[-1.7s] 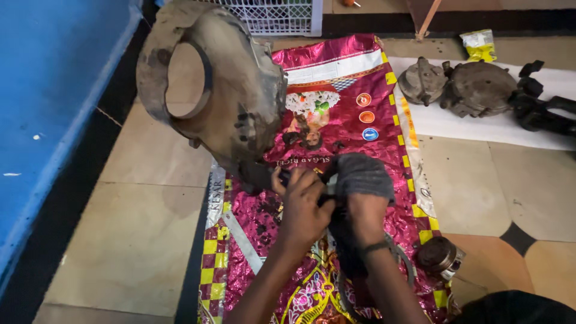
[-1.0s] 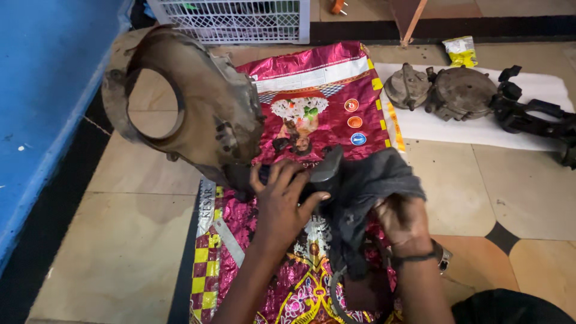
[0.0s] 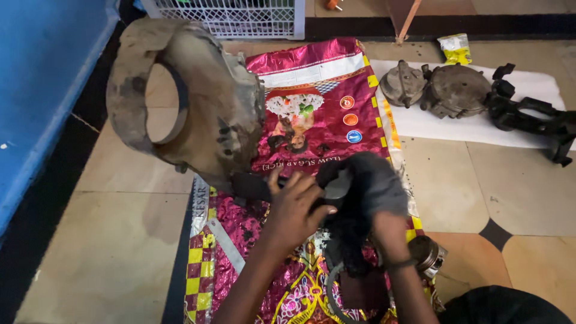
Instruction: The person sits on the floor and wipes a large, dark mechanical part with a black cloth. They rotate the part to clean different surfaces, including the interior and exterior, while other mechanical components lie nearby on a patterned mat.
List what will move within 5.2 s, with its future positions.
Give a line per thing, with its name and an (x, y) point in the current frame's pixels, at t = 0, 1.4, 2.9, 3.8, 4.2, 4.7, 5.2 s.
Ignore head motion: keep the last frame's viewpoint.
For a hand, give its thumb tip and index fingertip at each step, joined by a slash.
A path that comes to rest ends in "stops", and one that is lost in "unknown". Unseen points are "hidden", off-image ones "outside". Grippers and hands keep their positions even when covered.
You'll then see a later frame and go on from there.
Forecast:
black cloth: (364, 198) (353, 202) (351, 201) (348, 200) (356, 197) (350, 196) (356, 201)
left hand: (335, 210)/(322, 195) (331, 210)/(320, 188) (311, 175)/(306, 176) (311, 175)/(305, 177) (312, 179)/(309, 179) (313, 177)/(309, 175) (291, 159)/(287, 170)
right hand: (363, 191)/(361, 178) (343, 214)/(338, 203) (344, 191)/(340, 185) (344, 199)/(337, 192) (353, 180)/(354, 182) (349, 181)/(348, 183) (373, 187)/(367, 182)

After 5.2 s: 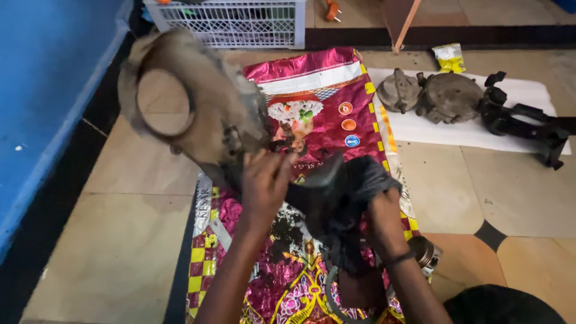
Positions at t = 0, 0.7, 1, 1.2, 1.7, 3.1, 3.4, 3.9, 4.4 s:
large dusty engine shroud with black plastic end: (227, 137) (230, 147) (274, 117) (307, 164) (291, 199) (314, 204) (315, 212) (333, 215) (340, 206)
black cloth: (353, 200) (411, 185) (488, 194) (484, 185) (423, 194) (506, 277) (393, 307) (406, 299) (441, 306)
left hand: (292, 158)/(288, 168) (160, 61)/(182, 103) outside/(236, 14) (280, 68)/(293, 86) (334, 156)/(341, 184) (327, 148)/(341, 162) (336, 155)/(341, 160) (365, 294)/(351, 279) (421, 272)/(417, 256)
right hand: (368, 186)/(362, 182) (427, 175)/(430, 149) (516, 162)/(520, 147) (501, 143)/(506, 135) (397, 211)/(405, 158) (417, 240)/(420, 212) (416, 271)/(417, 259) (448, 194)/(429, 152) (447, 178)/(417, 176)

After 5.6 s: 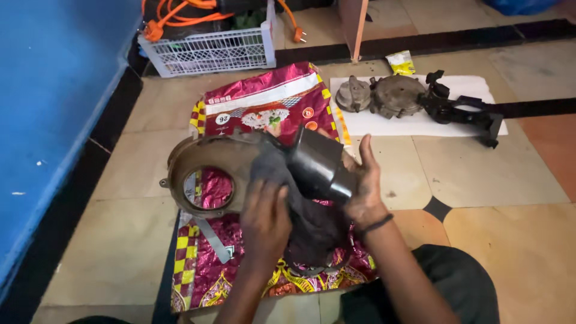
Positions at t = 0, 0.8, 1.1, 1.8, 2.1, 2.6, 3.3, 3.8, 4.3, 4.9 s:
large dusty engine shroud with black plastic end: (256, 173) (255, 172) (257, 168) (255, 165) (256, 168) (253, 166) (249, 162) (249, 167) (251, 168) (245, 171)
black cloth: (297, 205) (315, 169) (307, 175) (295, 187) (286, 212) (278, 188) (276, 193) (282, 211) (279, 208) (274, 209)
left hand: (286, 194)/(280, 183) (319, 181)/(325, 164) (316, 180)/(312, 170) (297, 202)/(296, 199) (258, 219)/(263, 200) (282, 201)/(279, 184) (278, 197)/(275, 177) (279, 211)/(275, 208) (293, 210)/(295, 193) (271, 210)/(262, 191)
right hand: (364, 140)/(324, 145) (350, 143)/(334, 130) (344, 140)/(338, 126) (352, 146)/(346, 147) (347, 144)/(341, 143) (308, 188)/(307, 182) (297, 156)/(293, 152) (300, 153)/(294, 152) (307, 158)/(301, 160) (296, 155)/(292, 152)

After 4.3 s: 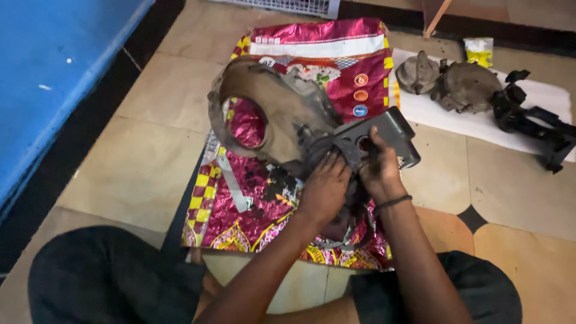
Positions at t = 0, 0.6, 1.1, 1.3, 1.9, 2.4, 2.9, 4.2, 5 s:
large dusty engine shroud with black plastic end: (306, 126) (306, 128) (303, 135) (301, 136) (289, 131) (296, 131) (301, 139) (299, 136) (299, 122)
black cloth: (328, 176) (325, 176) (330, 193) (332, 200) (337, 186) (341, 183) (337, 197) (350, 200) (339, 178)
left hand: (343, 182)/(349, 164) (322, 176)/(317, 153) (327, 234)/(341, 213) (324, 239)/(339, 215) (320, 179)/(325, 172) (323, 180)/(324, 176) (356, 208)/(364, 204) (342, 139)/(332, 130) (336, 133)/(332, 122)
right hand: (373, 130)/(362, 131) (369, 124)/(362, 120) (366, 125)/(358, 122) (363, 119)/(358, 123) (407, 48)/(364, 65) (354, 64)/(364, 74) (341, 127)/(369, 115) (391, 196)/(389, 195) (350, 142)/(360, 136)

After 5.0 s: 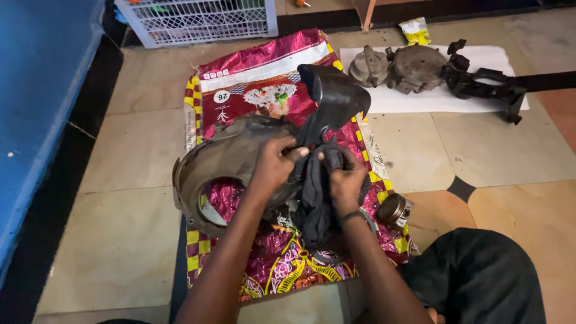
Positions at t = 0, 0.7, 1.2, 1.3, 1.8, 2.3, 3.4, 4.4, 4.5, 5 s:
large dusty engine shroud with black plastic end: (265, 151) (265, 162) (267, 165) (267, 166) (264, 169) (267, 166) (263, 169) (263, 167) (264, 165) (268, 166)
black cloth: (322, 193) (325, 190) (327, 183) (333, 184) (366, 172) (336, 165) (321, 172) (342, 165) (358, 155) (327, 168)
left hand: (306, 151)/(298, 141) (305, 151)/(295, 147) (304, 149)/(295, 146) (303, 147)/(291, 146) (301, 149)/(291, 148) (305, 149)/(296, 148) (300, 148)/(291, 148) (299, 149)/(288, 148) (299, 150)/(289, 148) (307, 151)/(296, 149)
right hand: (321, 156)/(330, 147) (316, 149)/(332, 134) (344, 140)/(344, 132) (355, 136)/(360, 133) (415, 156)/(401, 141) (341, 144)/(343, 134) (327, 166)/(329, 144) (363, 142)/(352, 137) (385, 133)/(368, 126) (326, 161)/(338, 127)

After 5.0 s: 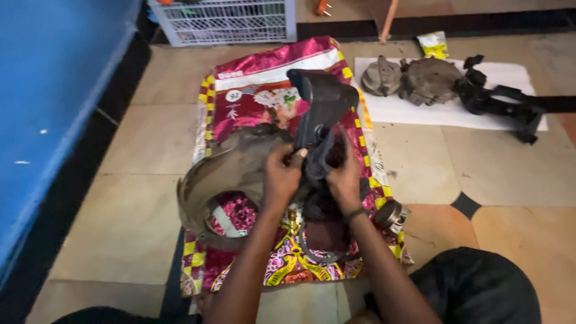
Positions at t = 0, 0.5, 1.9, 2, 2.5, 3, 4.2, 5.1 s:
black cloth: (322, 171) (323, 170) (318, 167) (317, 168) (323, 175) (341, 181) (313, 197) (305, 179)
left hand: (304, 153)/(295, 150) (301, 157)/(293, 154) (298, 153)/(291, 148) (296, 154)/(290, 149) (293, 150)/(286, 146) (294, 151)/(287, 145) (298, 190)/(291, 182) (286, 144)/(276, 132)
right hand: (322, 164)/(336, 132) (332, 156)/(330, 148) (325, 155)/(321, 139) (327, 153)/(328, 136) (332, 157)/(322, 146) (356, 145)/(360, 145) (307, 184)/(313, 164) (311, 132)/(309, 141)

